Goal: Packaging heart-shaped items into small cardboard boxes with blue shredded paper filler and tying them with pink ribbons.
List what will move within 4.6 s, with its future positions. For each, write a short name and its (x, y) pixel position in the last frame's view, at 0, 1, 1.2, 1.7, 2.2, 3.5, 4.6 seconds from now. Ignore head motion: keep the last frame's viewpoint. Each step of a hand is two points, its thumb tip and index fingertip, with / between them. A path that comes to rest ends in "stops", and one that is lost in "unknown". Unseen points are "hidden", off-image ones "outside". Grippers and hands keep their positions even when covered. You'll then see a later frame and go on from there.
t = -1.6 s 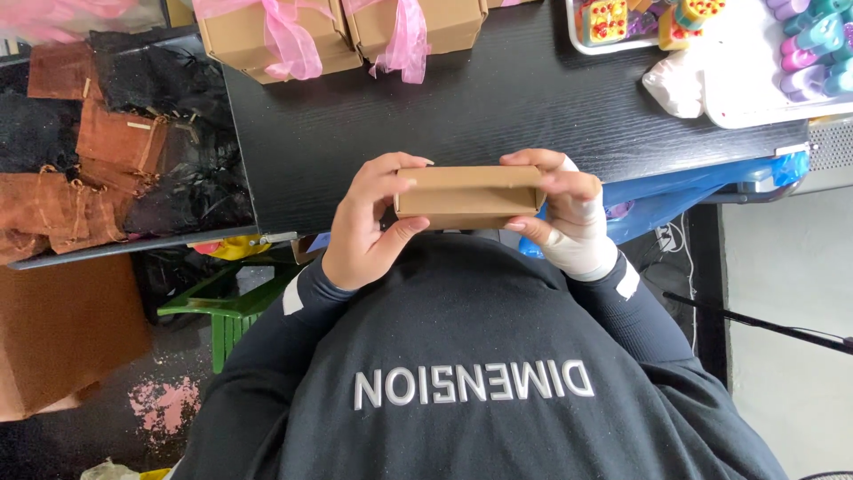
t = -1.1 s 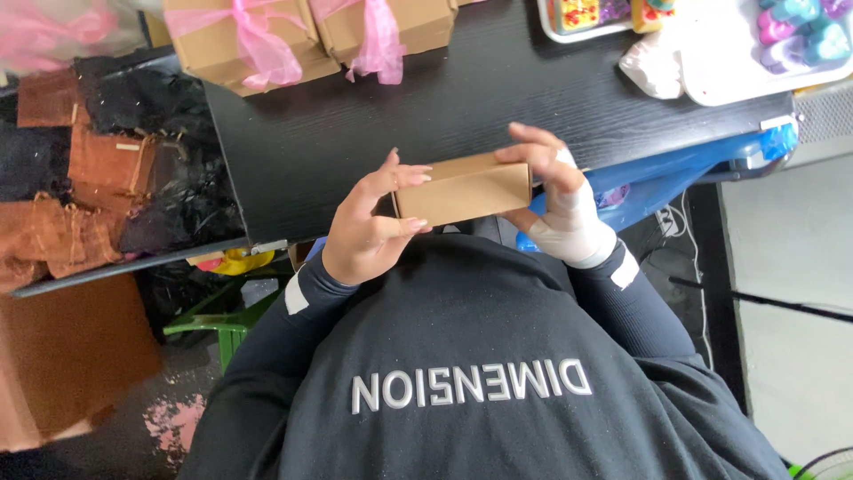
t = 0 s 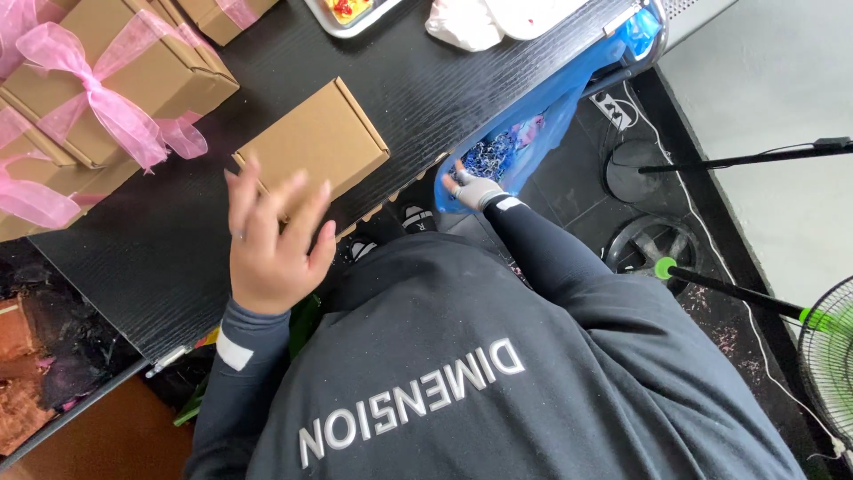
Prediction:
sheer pink ribbon: (530, 131) (509, 127) (506, 126) (494, 135) (492, 141) (401, 211) (244, 280)
blue plastic bag of shredded paper: (520, 133) (495, 147) (497, 136) (494, 134) (498, 139) (314, 225) (314, 225)
left hand: (328, 221)/(327, 190) (430, 199)/(425, 189) (429, 202)/(429, 191) (430, 204)/(428, 187) (428, 201)/(423, 184) (402, 221)/(420, 175) (288, 297)/(281, 297)
right hand: (442, 177)/(459, 157) (497, 138)/(492, 127) (494, 152)/(488, 146) (494, 133)/(494, 137) (516, 138)/(511, 140) (465, 201)/(467, 200) (475, 173)/(492, 142)

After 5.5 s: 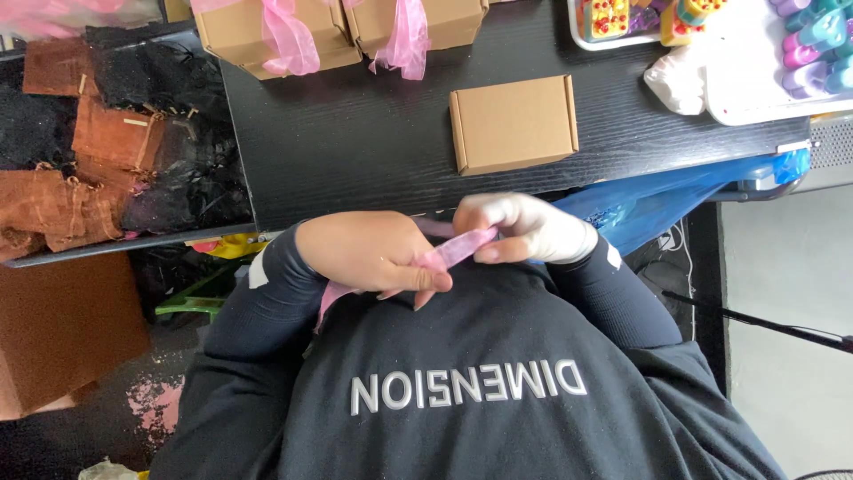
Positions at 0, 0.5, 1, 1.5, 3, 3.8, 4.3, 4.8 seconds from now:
small brown cardboard box: (513, 124) (513, 124) (499, 108) (441, 153) (428, 191) (443, 166) (439, 164) (462, 160)
sheer pink ribbon: (450, 249) (437, 236) (444, 199) (425, 242) (521, 180) (536, 158) (499, 165) (521, 154)
left hand: (448, 281)/(420, 302) (425, 224)/(438, 237) (435, 194)/(429, 172) (408, 163)/(421, 139) (401, 178)/(425, 138) (443, 152)/(385, 85) (430, 163)/(423, 38) (505, 184)/(463, 55)
right hand: (479, 260)/(484, 256) (539, 220)/(539, 169) (508, 167)/(553, 68) (448, 234)/(514, 133) (547, 151)/(553, 128) (601, 152)/(588, 110) (526, 185)/(516, 149) (488, 160)/(474, 150)

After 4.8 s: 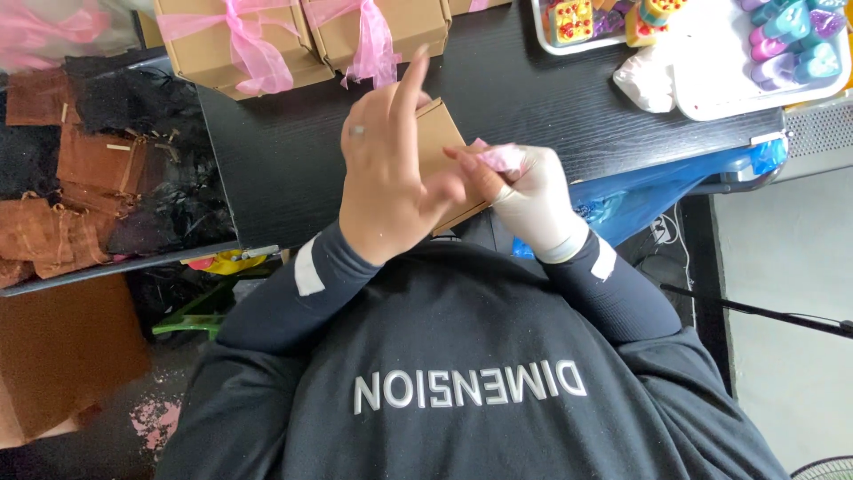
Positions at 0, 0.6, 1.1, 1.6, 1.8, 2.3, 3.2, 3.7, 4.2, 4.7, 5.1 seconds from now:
small brown cardboard box: (437, 168) (437, 179) (434, 183) (437, 182) (443, 183) (448, 184) (466, 173) (469, 169) (470, 170) (486, 171) (494, 172)
sheer pink ribbon: (496, 159) (485, 138) (507, 153) (521, 144) (527, 145) (536, 153) (482, 172) (479, 169) (475, 159) (483, 163) (491, 157)
left hand: (481, 190)/(430, 67) (450, 247)/(425, 106) (443, 252)/(466, 145) (446, 250)/(477, 164) (451, 251)/(482, 168) (455, 251)/(482, 169) (479, 176)/(495, 142) (471, 170)/(492, 137) (464, 166)/(457, 110) (450, 180)/(463, 132) (457, 176)/(469, 138)
right hand: (466, 166)/(452, 156) (512, 102)/(497, 110) (554, 124)/(549, 150) (605, 103)/(595, 118) (618, 101)/(613, 112) (612, 138)/(609, 109) (418, 307)/(377, 283) (527, 168)/(513, 149) (478, 151)/(481, 110) (524, 177)/(546, 170) (507, 175)/(539, 130)

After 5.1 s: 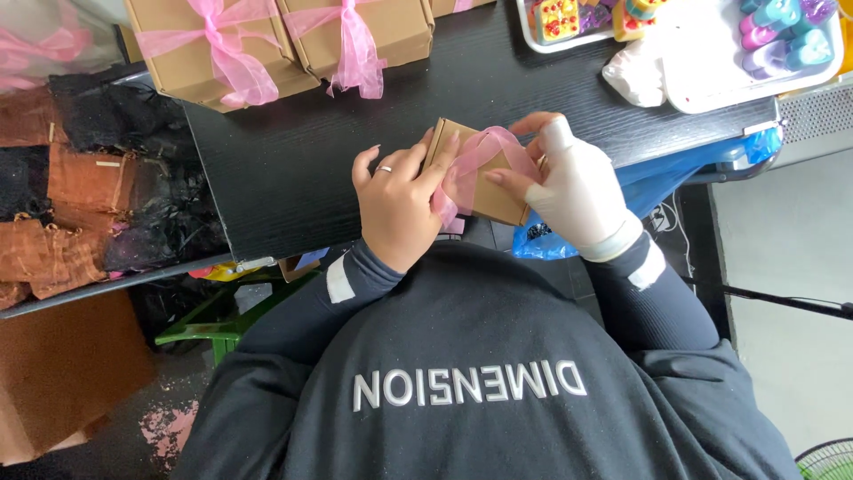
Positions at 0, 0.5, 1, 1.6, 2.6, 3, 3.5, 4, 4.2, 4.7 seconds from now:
small brown cardboard box: (480, 172) (483, 171) (489, 170) (492, 170) (488, 170) (491, 170) (489, 180) stops
sheer pink ribbon: (477, 157) (481, 158) (484, 166) (482, 167) (483, 167) (484, 165) (486, 178) stops
left hand: (444, 178)/(454, 139) (447, 173)/(455, 137) (451, 168)/(461, 132) (452, 177)/(483, 168) (450, 170)/(478, 169) (450, 174)/(481, 170) (453, 173)/(481, 164) (458, 175)/(479, 147) (454, 168)/(474, 136) (455, 161)/(477, 126)
right hand: (494, 174)/(523, 128) (521, 157)/(532, 148) (551, 207)/(548, 197) (548, 239)/(523, 218) (518, 227)/(538, 210) (515, 216)/(518, 219) (558, 205)/(571, 205) (555, 210)/(551, 197) (550, 201)/(547, 196) (523, 207)/(506, 203)

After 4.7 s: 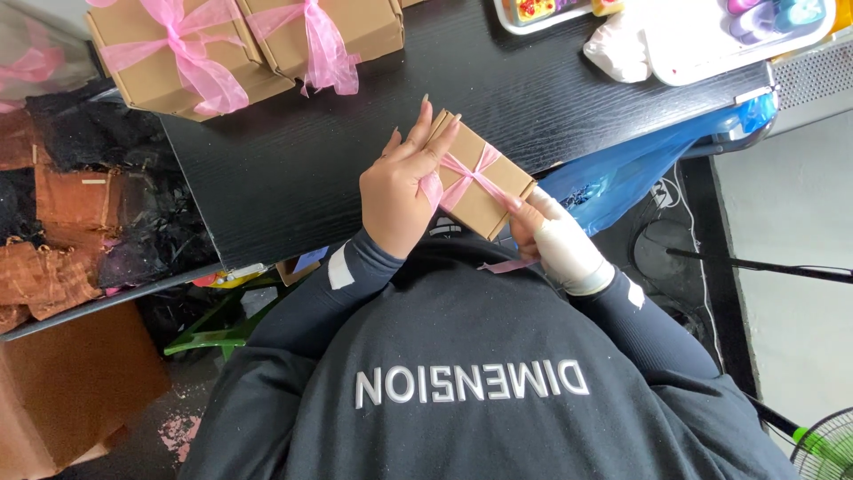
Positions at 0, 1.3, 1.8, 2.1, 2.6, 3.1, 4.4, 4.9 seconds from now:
small brown cardboard box: (477, 175) (529, 202) (466, 197) (431, 218) (418, 222) (417, 204) (424, 170) (422, 176)
sheer pink ribbon: (475, 175) (533, 199) (469, 193) (436, 218) (422, 217) (419, 200) (431, 160) (415, 161)
left hand: (439, 154)/(457, 117) (369, 265)/(430, 220) (379, 180)/(413, 199) (364, 197)/(412, 195) (327, 179)/(410, 184) (372, 172)/(389, 156) (466, 246)/(466, 206) (362, 142)/(363, 97)
right hand: (512, 196)/(496, 193) (592, 182)/(557, 169) (528, 178)/(497, 171) (511, 217)/(471, 200) (503, 222)/(459, 207) (482, 213)/(470, 211) (462, 159)/(474, 181) (469, 169)/(476, 189)

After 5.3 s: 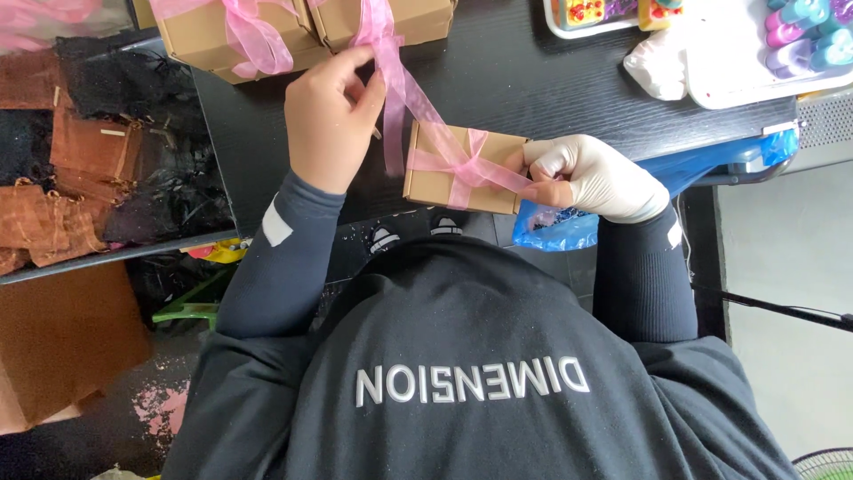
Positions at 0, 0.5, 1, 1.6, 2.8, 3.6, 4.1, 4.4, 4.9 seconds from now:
small brown cardboard box: (467, 168) (467, 168) (472, 167) (466, 155) (461, 139) (473, 158) stops
sheer pink ribbon: (462, 167) (465, 162) (476, 159) (470, 147) (464, 142) (473, 160) (467, 159) (464, 164) (472, 154)
left hand: (382, 84)/(381, 57) (447, 171)/(436, 161) (473, 177)/(464, 159) (468, 157)/(450, 161) (461, 146)/(452, 139) (469, 158)/(469, 147) (464, 190)/(446, 122) (420, 191)/(399, 185) (374, 179)/(368, 205)
right hand: (539, 203)/(542, 211) (524, 187)/(561, 192) (544, 164)/(540, 188) (469, 210)/(503, 191) (475, 217)/(494, 196) (548, 166)/(550, 193) (533, 160)/(533, 191) (543, 161)/(539, 189) (548, 159)/(541, 185)

